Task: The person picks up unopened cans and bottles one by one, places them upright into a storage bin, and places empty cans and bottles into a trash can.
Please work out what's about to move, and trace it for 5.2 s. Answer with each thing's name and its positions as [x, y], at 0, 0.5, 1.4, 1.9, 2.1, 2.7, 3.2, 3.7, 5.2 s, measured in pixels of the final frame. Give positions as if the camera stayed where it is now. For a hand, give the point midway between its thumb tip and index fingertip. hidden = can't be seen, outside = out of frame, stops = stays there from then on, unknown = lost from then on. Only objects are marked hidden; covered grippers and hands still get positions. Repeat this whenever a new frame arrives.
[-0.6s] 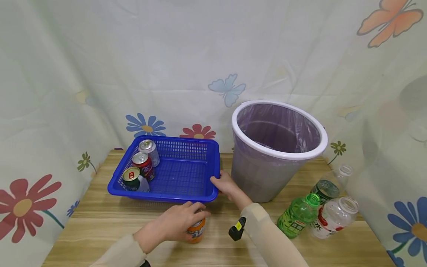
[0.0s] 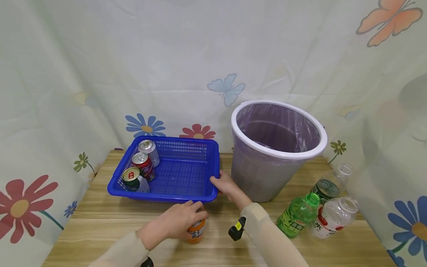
orange Fanta can: [195, 228] [195, 229] [194, 228] [192, 228] [190, 228] [181, 228] [172, 224] [167, 221] [153, 197]
left hand: [204, 225] [204, 225] [204, 226] [201, 226] [200, 225] [191, 227] [182, 224] [175, 222] [162, 197]

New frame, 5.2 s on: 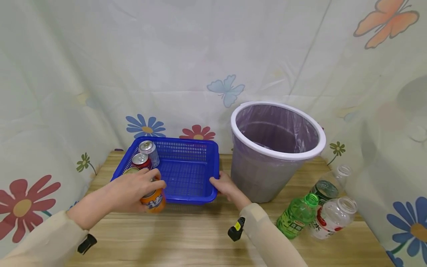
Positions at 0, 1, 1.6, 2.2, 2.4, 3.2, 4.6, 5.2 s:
orange Fanta can: [153, 197] [153, 178] [156, 174] [159, 171] [160, 171] [163, 173] stops
left hand: [162, 197] [162, 179] [165, 173] [169, 169] [169, 169] [173, 169] stops

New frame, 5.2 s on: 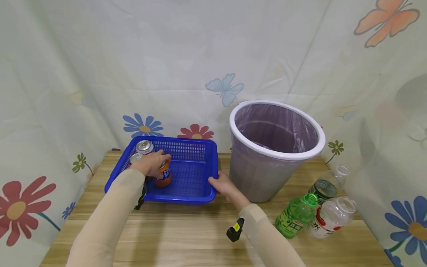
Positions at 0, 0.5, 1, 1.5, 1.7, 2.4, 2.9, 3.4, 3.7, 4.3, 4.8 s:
orange Fanta can: [162, 173] [163, 171] [163, 169] [163, 166] [163, 165] [162, 162] [163, 160] stops
left hand: [173, 166] [173, 165] [174, 163] [172, 161] [172, 160] [173, 156] [172, 154] [173, 152] stops

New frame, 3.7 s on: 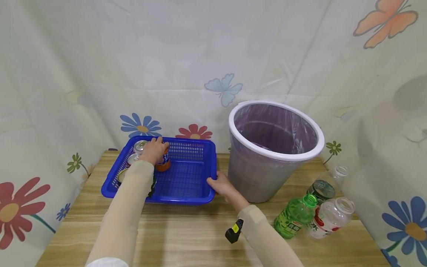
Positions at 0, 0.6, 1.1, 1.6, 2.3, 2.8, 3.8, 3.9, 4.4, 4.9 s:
left hand: [171, 152] [172, 150] [172, 150] [172, 150] [173, 152] [174, 157] [180, 171] [181, 171] [188, 170] [196, 165]
right hand: [212, 177] [212, 177] [212, 176] [212, 177] [213, 177] [216, 176] [216, 185] [216, 187] [217, 193] [223, 194]

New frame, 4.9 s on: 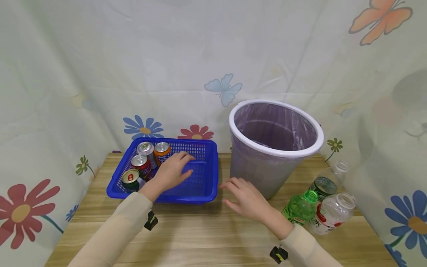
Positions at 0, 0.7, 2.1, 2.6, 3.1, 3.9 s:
left hand: [198, 164] [212, 150] [231, 118] [235, 118] [236, 119] unknown
right hand: [225, 192] [238, 192] [279, 185] [304, 183] [327, 182] unknown

